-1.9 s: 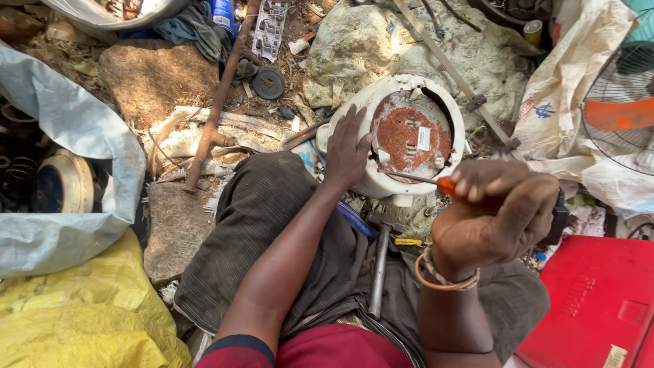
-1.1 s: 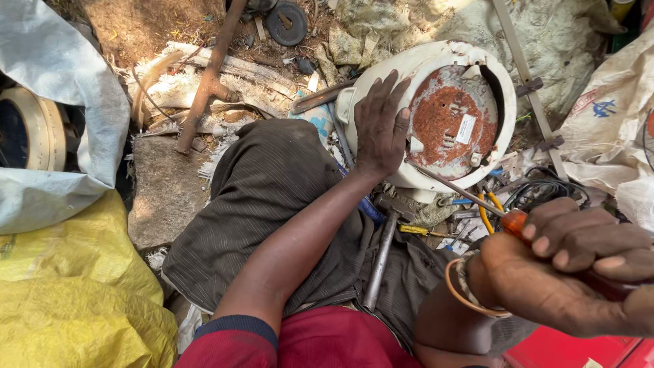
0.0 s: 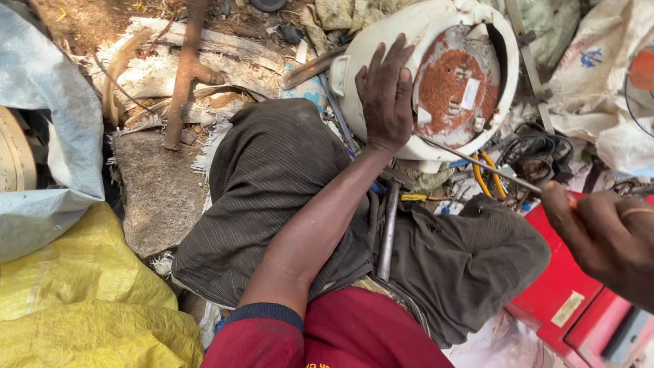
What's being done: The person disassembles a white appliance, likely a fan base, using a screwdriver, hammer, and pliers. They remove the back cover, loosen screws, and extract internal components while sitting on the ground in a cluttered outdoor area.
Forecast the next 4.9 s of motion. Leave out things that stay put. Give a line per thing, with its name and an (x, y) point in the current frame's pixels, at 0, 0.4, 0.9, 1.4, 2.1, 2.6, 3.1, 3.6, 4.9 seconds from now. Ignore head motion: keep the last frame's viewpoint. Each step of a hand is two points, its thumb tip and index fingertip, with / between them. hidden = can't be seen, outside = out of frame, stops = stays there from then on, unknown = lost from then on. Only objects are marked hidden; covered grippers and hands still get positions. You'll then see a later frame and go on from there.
orange-handled screwdriver: (536, 190) (527, 206) (537, 201) (533, 196) (511, 176) (534, 182) (521, 164) (485, 176) (499, 179)
white round appliance body: (429, 84) (430, 82) (431, 84) (431, 82) (431, 82) (429, 80) (431, 81) (444, 92) (444, 92)
left hand: (406, 75)/(407, 44) (397, 74)/(391, 47) (397, 76)/(391, 46) (397, 76)/(393, 45) (394, 74)/(392, 45) (392, 69)/(390, 39) (402, 64)/(400, 36) (454, 163)/(463, 155) (433, 147)/(441, 137)
right hand: (543, 237)/(549, 206) (544, 213)/(541, 204) (543, 223)/(540, 202) (546, 212)/(550, 173) (559, 210)/(533, 191) (537, 199)/(539, 154) (539, 197)/(538, 161) (520, 210)/(519, 187) (547, 253)/(562, 222)

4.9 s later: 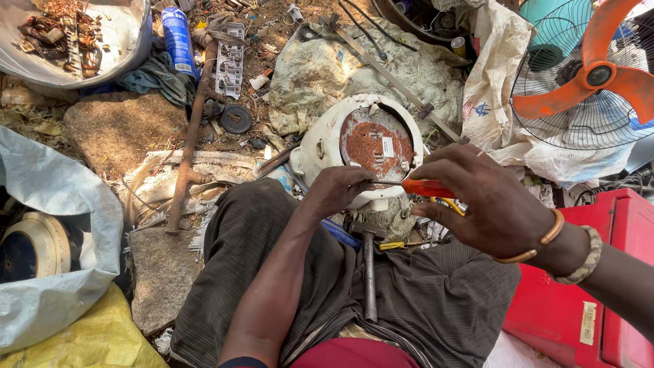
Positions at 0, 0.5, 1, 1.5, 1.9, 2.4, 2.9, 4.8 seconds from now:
orange-handled screwdriver: (407, 185) (402, 183) (403, 186) (436, 187) (491, 226) (425, 227) (415, 226) (435, 228)
white round appliance body: (360, 146) (360, 146) (360, 146) (363, 148) (368, 148) (375, 150) (383, 150) (383, 150)
rusty round metal cover plate: (377, 144) (377, 144) (377, 144) (377, 144) (377, 144) (377, 144) (377, 144) (404, 108)
left hand: (370, 186)/(374, 178) (372, 187)/(366, 182) (372, 187)/(375, 176) (352, 189)/(354, 183) (351, 178)/(350, 181) (358, 180)/(350, 179) (267, 173)/(260, 175) (448, 129)/(463, 106)
right hand: (429, 209)/(422, 182) (375, 184)/(383, 178) (376, 182)/(384, 174) (409, 184)/(412, 173) (460, 216)/(469, 211) (436, 217)/(428, 215) (426, 222)/(418, 214) (387, 221)/(382, 196)

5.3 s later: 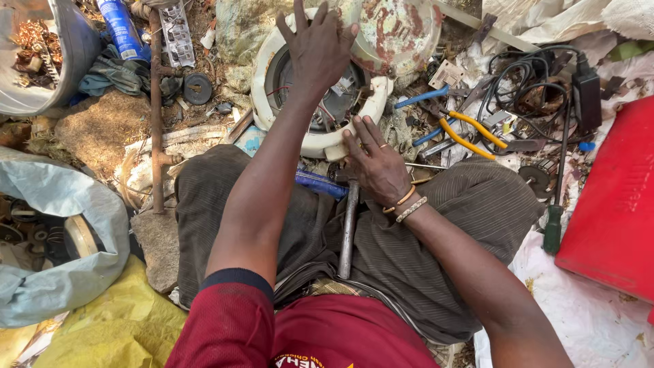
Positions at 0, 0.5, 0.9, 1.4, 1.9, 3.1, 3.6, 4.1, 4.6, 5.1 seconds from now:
orange-handled screwdriver: (417, 165) (417, 165) (417, 165) (382, 156) (427, 166) (473, 61) (432, 63) (447, 73) (478, 63) (488, 99)
white round appliance body: (319, 87) (314, 85) (321, 87) (314, 90) (315, 91) (315, 90) (311, 87) (307, 80) (306, 85) (292, 81)
rusty round metal cover plate: (393, 29) (432, 62) stops
left hand: (351, 23)/(330, 6) (384, 21)/(371, 10) (271, 76)/(280, 38) (279, 68)/(275, 44) (278, 73)/(276, 40) (276, 72)/(273, 48) (276, 67)/(271, 44) (278, 69)/(279, 52) (281, 67)/(278, 52) (285, 87)/(272, 47)
right hand: (349, 158)/(343, 131) (357, 160)/(346, 133) (369, 152)/(364, 137) (394, 172)/(392, 163) (364, 169)/(368, 159) (566, 20)/(530, 61) (513, 25)/(481, 66) (531, 32)/(489, 63) (509, 50)/(511, 40) (471, 102)/(482, 91)

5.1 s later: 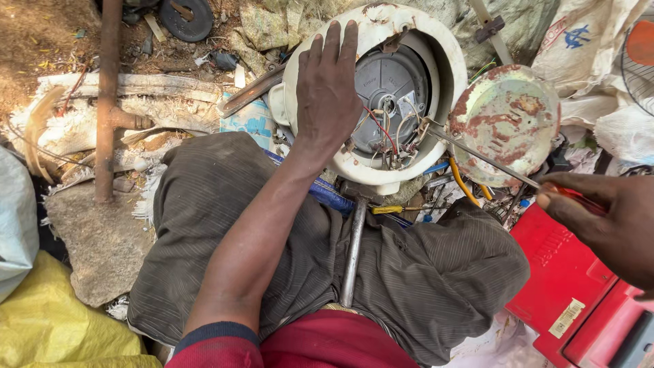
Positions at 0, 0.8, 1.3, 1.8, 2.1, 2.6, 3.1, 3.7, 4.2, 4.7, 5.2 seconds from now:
orange-handled screwdriver: (538, 186) (533, 165) (531, 160) (510, 54) (505, 38) (497, 30) (486, 19) (465, 26) (490, 29) (501, 19) outside
left hand: (338, 81)/(345, 25) (340, 67)/(340, 16) (348, 66)/(357, 15) (353, 51)/(408, 32) (354, 50)/(407, 31) (359, 50)/outside (349, 66)/(377, 15) (350, 57)/(376, 19) (351, 58)/(376, 20) (365, 22)/(362, 3) (360, 22)/(362, 3)
right hand: (545, 201)/(548, 187) (555, 179)/(551, 172) (540, 180)/(545, 157) (523, 80)/(530, 51) (516, 64)/(520, 41) unknown

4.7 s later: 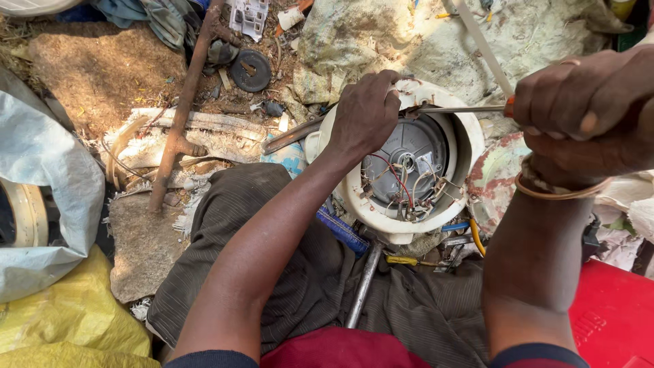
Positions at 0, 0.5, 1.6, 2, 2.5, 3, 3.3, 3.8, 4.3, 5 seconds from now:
orange-handled screwdriver: (503, 108) (521, 85) (510, 97) (493, 106) (522, 70) (516, 88) (534, 83) (509, 87) (530, 71) (525, 91)
right hand: (653, 123)/(587, 126) outside/(597, 98) (626, 95)/(580, 111) (608, 94)/(571, 113) (604, 73)/(576, 96) (595, 89)/(568, 110) (600, 90)/(576, 113) (592, 74)/(573, 98) (594, 72)/(591, 100) (561, 93)/(565, 109)

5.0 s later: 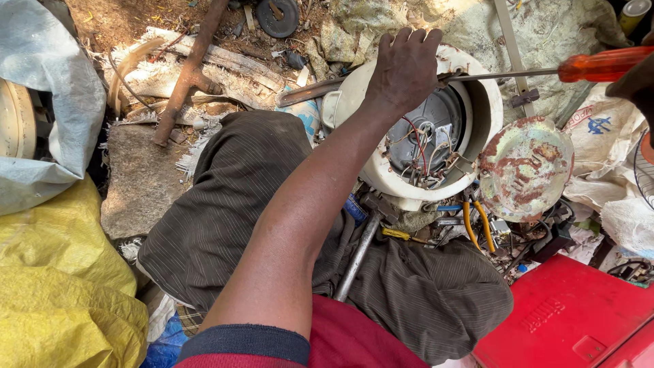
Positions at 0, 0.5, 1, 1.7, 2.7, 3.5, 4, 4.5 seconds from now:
orange-handled screwdriver: (558, 72) (570, 66) (584, 111) (471, 266) (461, 248) (462, 248) (463, 244) (489, 254)
left hand: (425, 59)/(432, 42) (424, 60)/(432, 36) (428, 62)/(436, 35) (438, 77)/(428, 66) (439, 71)/(437, 56) (439, 72)/(432, 58) (340, 35)/(335, 41) (248, 96)/(241, 79)
right hand: (592, 77)/(593, 92) (576, 83)/(580, 88) (584, 117)/(588, 115) (487, 297)/(497, 298) (478, 278)/(486, 278) (478, 277)/(486, 276) (479, 273)/(488, 270) (519, 286)/(541, 285)

